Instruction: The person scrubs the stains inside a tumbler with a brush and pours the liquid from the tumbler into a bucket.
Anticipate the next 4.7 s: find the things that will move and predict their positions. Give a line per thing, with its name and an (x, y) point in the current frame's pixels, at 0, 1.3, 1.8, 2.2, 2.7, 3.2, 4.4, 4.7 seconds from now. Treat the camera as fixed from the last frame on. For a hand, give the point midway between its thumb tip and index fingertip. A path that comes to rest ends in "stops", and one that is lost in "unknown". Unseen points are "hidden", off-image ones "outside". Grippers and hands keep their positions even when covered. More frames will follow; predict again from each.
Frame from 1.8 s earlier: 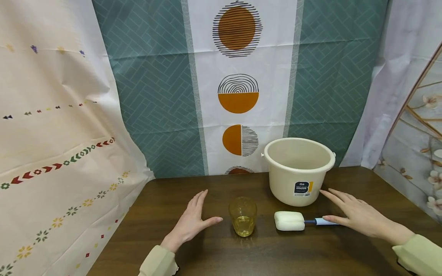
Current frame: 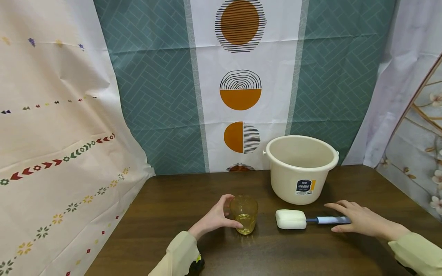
blue-handled cup brush with white sponge head: (325, 220) (325, 220) (324, 218) (324, 214) (323, 208) (319, 203) (297, 191) (295, 189)
right hand: (328, 218) (328, 223) (329, 223) (331, 219) (330, 212) (327, 206) (306, 194) (303, 191)

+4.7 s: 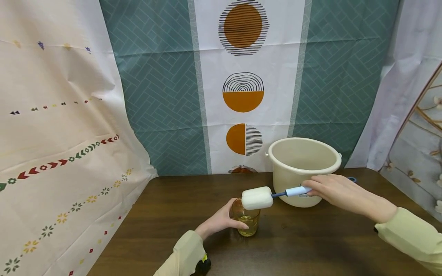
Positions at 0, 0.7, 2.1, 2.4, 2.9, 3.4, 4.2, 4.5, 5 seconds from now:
blue-handled cup brush with white sponge head: (297, 191) (286, 187) (271, 189) (268, 189) (260, 187) stops
right hand: (305, 193) (294, 187) (277, 188) (273, 186) (262, 179) stops

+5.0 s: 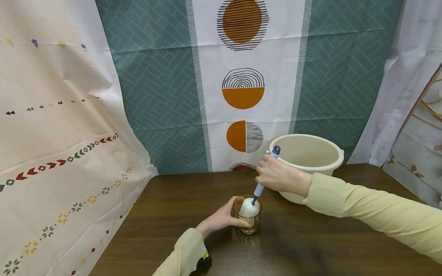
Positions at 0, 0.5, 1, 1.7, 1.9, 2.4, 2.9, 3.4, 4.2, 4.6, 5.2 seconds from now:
blue-handled cup brush with white sponge head: (260, 189) (260, 189) (259, 188) (259, 184) (259, 184) (263, 183) (266, 184) (264, 186) (260, 180) (263, 178) (266, 179)
right hand: (262, 178) (262, 177) (262, 178) (263, 174) (264, 174) (269, 172) (272, 175) (271, 177) (266, 170) (269, 169) (273, 169)

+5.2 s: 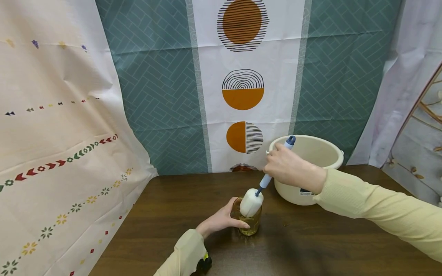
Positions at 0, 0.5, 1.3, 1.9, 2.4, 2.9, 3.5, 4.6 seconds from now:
blue-handled cup brush with white sponge head: (266, 180) (268, 183) (265, 187) (262, 185) (261, 187) (260, 190) stops
right hand: (272, 170) (276, 173) (271, 179) (269, 177) (267, 178) (266, 179) (264, 181) (263, 181)

